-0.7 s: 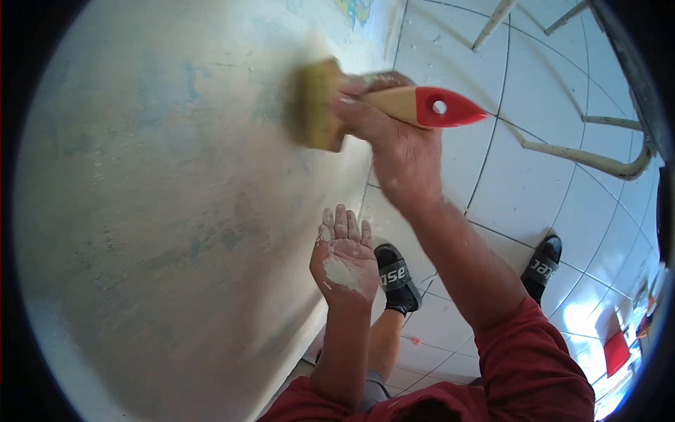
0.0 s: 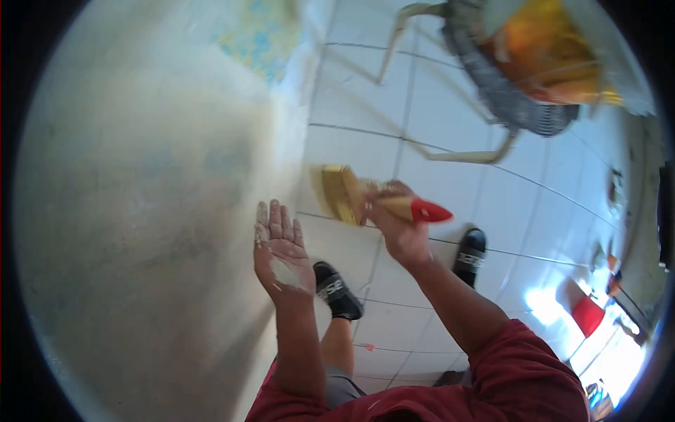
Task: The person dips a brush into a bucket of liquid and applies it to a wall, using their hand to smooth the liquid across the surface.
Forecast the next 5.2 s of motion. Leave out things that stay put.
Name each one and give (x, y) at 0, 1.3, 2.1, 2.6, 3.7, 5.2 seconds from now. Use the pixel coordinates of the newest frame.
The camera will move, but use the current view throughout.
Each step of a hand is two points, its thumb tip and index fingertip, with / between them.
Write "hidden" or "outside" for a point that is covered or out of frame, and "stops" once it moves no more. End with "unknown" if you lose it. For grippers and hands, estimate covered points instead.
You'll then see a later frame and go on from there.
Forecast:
wide wooden paintbrush with red-tipped handle: (371, 200) hidden (308, 179) (246, 150) (261, 233) (309, 202)
left hand: (258, 229)/(265, 201) (447, 139)/(406, 105) (271, 238)/(268, 225) (260, 220)/(257, 207) (284, 239)/(291, 225) (283, 269)/(286, 248)

